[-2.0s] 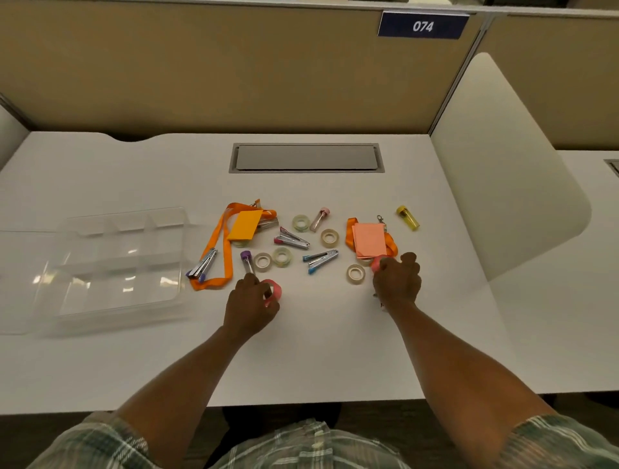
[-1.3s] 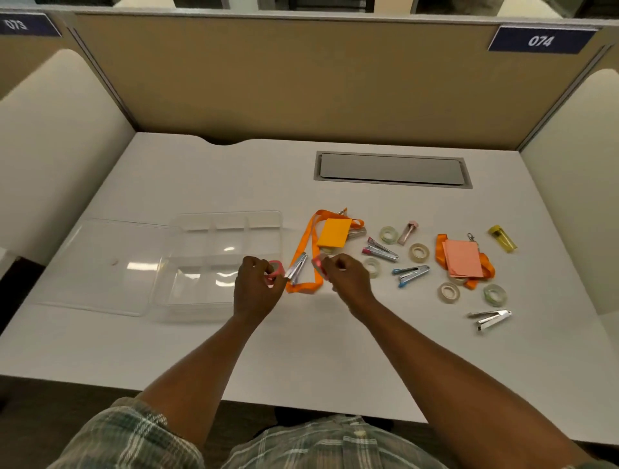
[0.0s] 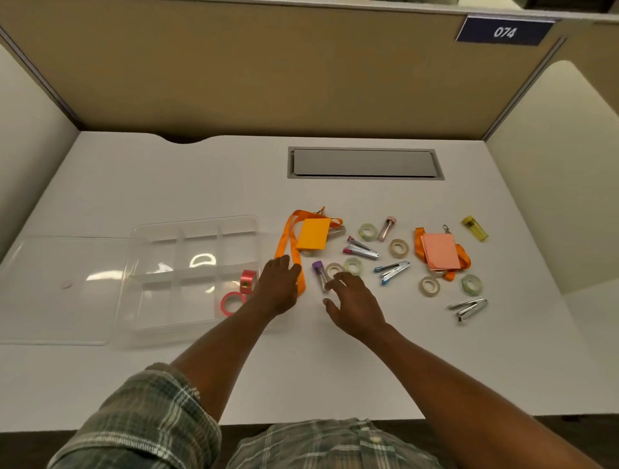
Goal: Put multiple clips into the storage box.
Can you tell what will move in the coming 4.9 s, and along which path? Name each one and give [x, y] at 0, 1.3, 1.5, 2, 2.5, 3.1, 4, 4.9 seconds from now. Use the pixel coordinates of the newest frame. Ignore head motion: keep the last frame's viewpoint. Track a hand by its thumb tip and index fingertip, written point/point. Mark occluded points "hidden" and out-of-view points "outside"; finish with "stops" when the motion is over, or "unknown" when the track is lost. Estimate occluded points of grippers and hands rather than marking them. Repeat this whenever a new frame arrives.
metal clip with dark blue tip: hidden [276, 270] [251, 250] [229, 242] [226, 240] [226, 249] stops
metal clip with pink tip: [361, 249] [353, 248] [354, 236] [249, 238] [240, 237] [242, 246] stops
orange sticky notes: [313, 233] [313, 233] [313, 233] [313, 233] [313, 233] [313, 237] [353, 265] [353, 265]
left hand: [296, 285]/[295, 267] [271, 265]/[265, 265] [241, 252]/[239, 256] [217, 243]/[220, 245] [225, 246]/[227, 248] [274, 237]/[270, 243] [364, 261]/[356, 265] [402, 281]/[389, 275]
right hand: [329, 299]/[331, 285] [369, 250]/[365, 237] [364, 246]/[366, 234] [252, 240]/[254, 240] [242, 244]/[243, 243] [318, 244]/[317, 242] [405, 280]/[406, 284] [472, 320]/[467, 308]

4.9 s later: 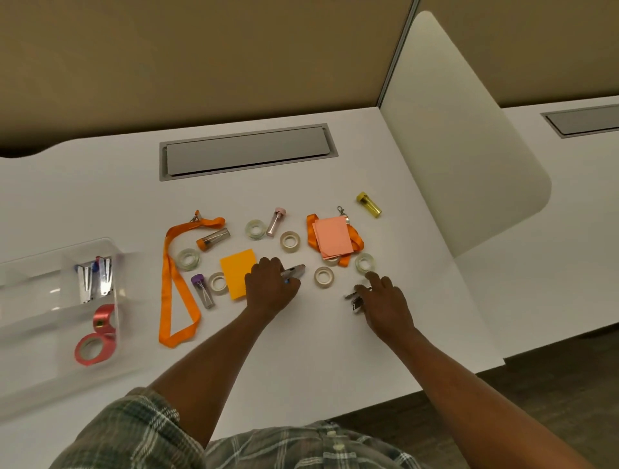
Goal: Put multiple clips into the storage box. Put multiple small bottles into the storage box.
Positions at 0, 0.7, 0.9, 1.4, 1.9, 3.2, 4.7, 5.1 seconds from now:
metal clip with light blue tip: [291, 274] [208, 288] [161, 302] [79, 276] hidden [97, 284] stops
silver metal clip: [356, 300] [237, 277] [178, 287] [104, 273] [109, 273] stops
small bottle with purple cap: [202, 291] [202, 291] [202, 291] [202, 291] [202, 291] hidden [248, 281] [249, 273]
pink sticky notes: [333, 237] [333, 237] [333, 237] [333, 237] [333, 237] [333, 237] [334, 236] [319, 235]
left hand: [292, 279]/[279, 275] [202, 273]/[192, 274] [136, 268]/[140, 281] [76, 258]/[70, 265] [81, 269]/[74, 259] [160, 294]/[151, 286] [253, 268]/[250, 273] [254, 261]/[251, 268]
right hand: [368, 305]/[364, 293] [225, 268]/[226, 270] [161, 273]/[161, 284] [78, 267]/[96, 270] [89, 265]/[114, 255] [203, 297]/[198, 277] [342, 246]/[359, 248] [328, 250]/[333, 250]

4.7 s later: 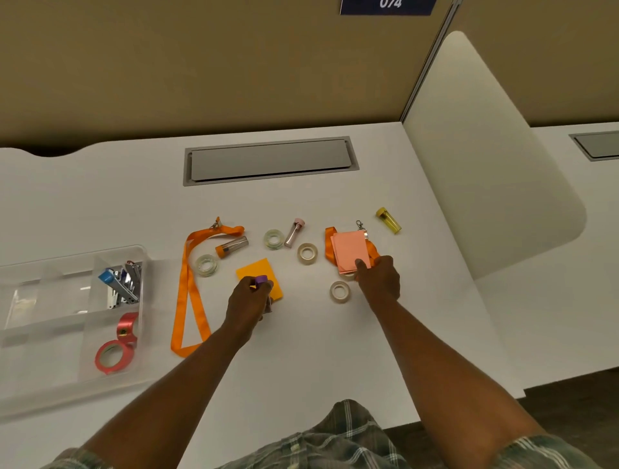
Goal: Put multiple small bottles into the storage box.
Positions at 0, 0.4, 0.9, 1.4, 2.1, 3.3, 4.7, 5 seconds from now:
small bottle with purple cap: [263, 291] [264, 283] [265, 279] [255, 281] [189, 298] hidden [60, 298] [60, 298]
small yellow bottle: [388, 219] [388, 219] [388, 219] [383, 220] [245, 287] [82, 286] [75, 290] [75, 290]
small bottle with orange cap: [231, 247] [231, 247] [231, 247] [231, 247] [231, 247] [231, 247] hidden [208, 235]
small bottle with pink cap: [294, 232] [294, 232] [294, 232] [294, 232] [294, 232] [294, 232] hidden [274, 230]
pink sticky notes: [351, 250] [336, 249] [310, 282] stops
left hand: [269, 279]/[265, 284] [270, 272]/[267, 279] [272, 268]/[270, 273] [261, 268]/[259, 273] [178, 282]/[188, 288] outside/[31, 261] [229, 254]/[231, 244] [210, 239]/[208, 231]
right hand: [359, 261]/[376, 264] [345, 265]/[350, 265] [375, 245]/[387, 234] [383, 234]/[378, 217] [233, 270]/[228, 267] [44, 254]/[68, 263] [287, 236]/[293, 230] [271, 231]/[273, 228]

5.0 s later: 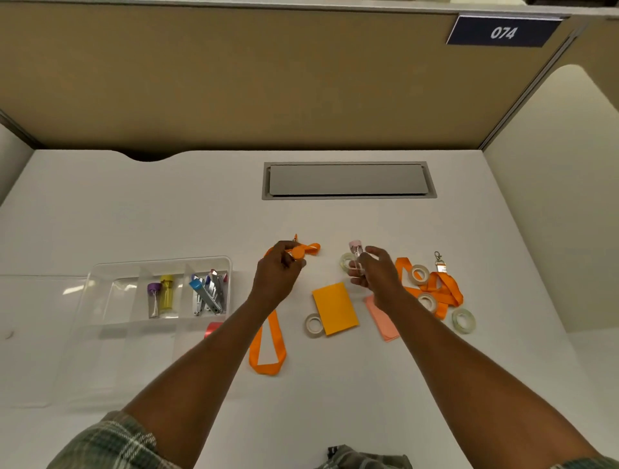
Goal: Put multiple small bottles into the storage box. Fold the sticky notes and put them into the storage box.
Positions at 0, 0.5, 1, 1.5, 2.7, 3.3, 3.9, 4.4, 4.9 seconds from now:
small bottle with orange cap: [294, 253] [221, 281] [156, 292] [173, 296] stops
small bottle with pink cap: [358, 255] [252, 269] [159, 293] [172, 295] hidden hidden hidden hidden hidden
orange sticky notes: [335, 308] [335, 308] [335, 308] [335, 308] [337, 307] [339, 287] [341, 307] [346, 314] [328, 320]
pink sticky notes: [383, 318] [383, 318] [383, 318] [383, 318] [383, 318] [386, 313] [386, 315] [394, 302] [350, 322]
left hand: [303, 260]/[300, 251] [203, 258]/[225, 263] [116, 249]/[157, 269] [136, 246]/[168, 259] [345, 329]/[331, 313] [325, 303]/[334, 286] [329, 296]/[331, 300] [333, 300]/[335, 307] [313, 297]/[312, 297]
right hand: [358, 256]/[358, 253] [243, 266]/[237, 269] [160, 270]/[152, 281] [181, 262]/[176, 274] [354, 322]/[356, 312] [395, 306]/[400, 294] [395, 316]/[403, 311] [413, 307]/[413, 304] [360, 320]/[352, 319]

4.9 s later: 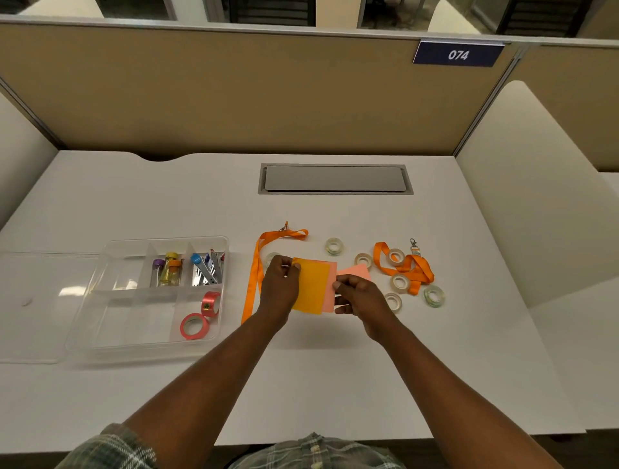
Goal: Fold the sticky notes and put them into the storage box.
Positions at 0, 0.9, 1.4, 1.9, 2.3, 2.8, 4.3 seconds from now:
orange sticky notes: [309, 286] [294, 298] [329, 282] [356, 297] [346, 305] [348, 315] [175, 286]
pink sticky notes: [356, 275] [359, 282] [376, 282] [387, 297] [357, 275] hidden hidden
left hand: [295, 261]/[295, 262] [279, 276]/[279, 272] [315, 260]/[317, 255] [355, 271]/[354, 273] [331, 284]/[336, 278] [331, 318]/[334, 309] [143, 287]/[148, 284]
right hand: [336, 282]/[330, 282] [366, 280]/[372, 281] [376, 270]/[376, 269] [361, 265]/[357, 255] [364, 284]/[354, 286] [360, 322]/[358, 313] [195, 291]/[201, 276]

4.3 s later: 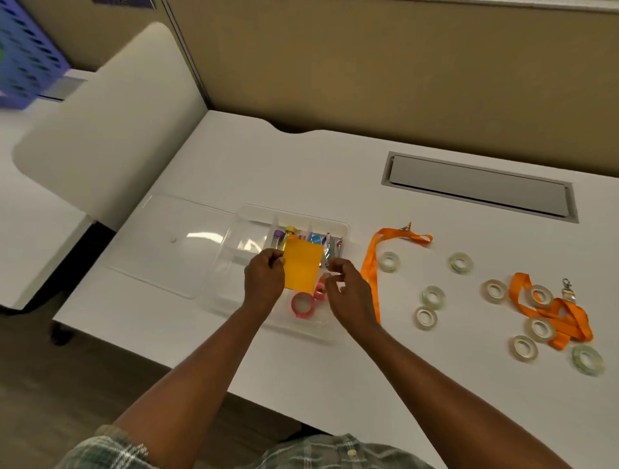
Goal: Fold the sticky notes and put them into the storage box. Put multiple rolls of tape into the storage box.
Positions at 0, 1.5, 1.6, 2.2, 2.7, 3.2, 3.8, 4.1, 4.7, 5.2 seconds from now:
orange sticky notes: [302, 265] [276, 289] stops
beige tape roll: [426, 317] [432, 335] [439, 341] [516, 366] [455, 332] [312, 268] [293, 257] [283, 252] [265, 243] [265, 243]
clear greenish tape roll: [433, 297] [433, 297] [433, 297] [420, 302] [408, 307] [285, 256] [254, 239] [248, 239] stops
clear greenish tape roll: [389, 261] [389, 261] [389, 261] [389, 261] [389, 261] [389, 261] [389, 261] [389, 261] [395, 264] [404, 300]
left hand: [275, 258]/[278, 256] [413, 332]/[406, 316] [422, 334]/[416, 317] [430, 329]/[436, 316] [410, 293]/[417, 292] [273, 255]/[276, 243] [242, 234]/[249, 228] [267, 228]/[272, 226] [407, 276]/[405, 271] [421, 315]/[416, 308]
right hand: [322, 277]/[327, 262] [439, 356]/[440, 343] [445, 360]/[448, 350] [539, 362]/[515, 354] [466, 324]/[450, 321] [309, 254]/[303, 255] [257, 224]/[256, 228] [283, 230]/[275, 233] [451, 317]/[444, 317] [511, 373]/[517, 340]

